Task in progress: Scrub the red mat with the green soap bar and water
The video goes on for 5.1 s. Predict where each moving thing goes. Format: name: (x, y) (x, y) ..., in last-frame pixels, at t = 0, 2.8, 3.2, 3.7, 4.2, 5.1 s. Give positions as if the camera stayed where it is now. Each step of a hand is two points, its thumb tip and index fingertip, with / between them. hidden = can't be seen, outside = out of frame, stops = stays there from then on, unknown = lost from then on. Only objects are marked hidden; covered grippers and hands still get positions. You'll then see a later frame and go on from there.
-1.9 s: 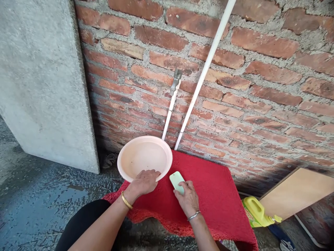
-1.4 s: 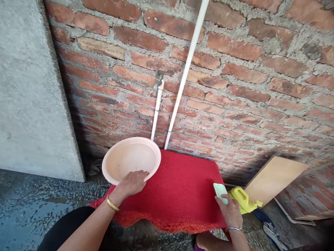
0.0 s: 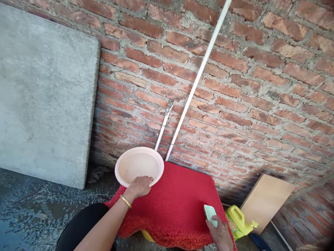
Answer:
pale green soap bar: (211, 215) (173, 174) (183, 177) (174, 171) (165, 166) (209, 179)
left hand: (148, 187)/(152, 182) (145, 183)/(145, 172) stops
right hand: (209, 218)/(211, 218) (172, 180)/(173, 178) (181, 181)/(182, 179) (173, 177)/(174, 174) (164, 171)/(165, 169) (207, 181)/(209, 182)

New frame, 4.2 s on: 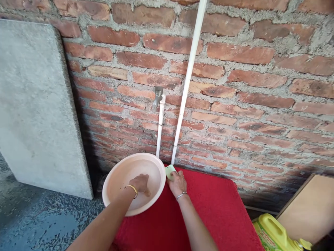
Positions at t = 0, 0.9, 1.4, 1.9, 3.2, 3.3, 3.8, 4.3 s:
pale green soap bar: (171, 172) (230, 187) (178, 171) (245, 194) (250, 198) (235, 192) (211, 194) (228, 197)
right hand: (170, 180)/(171, 176) (228, 189)/(231, 189) (177, 179)/(178, 173) (243, 195)/(247, 197) (247, 200)/(249, 201) (231, 196)/(234, 195) (212, 204)/(212, 197) (225, 203)/(225, 199)

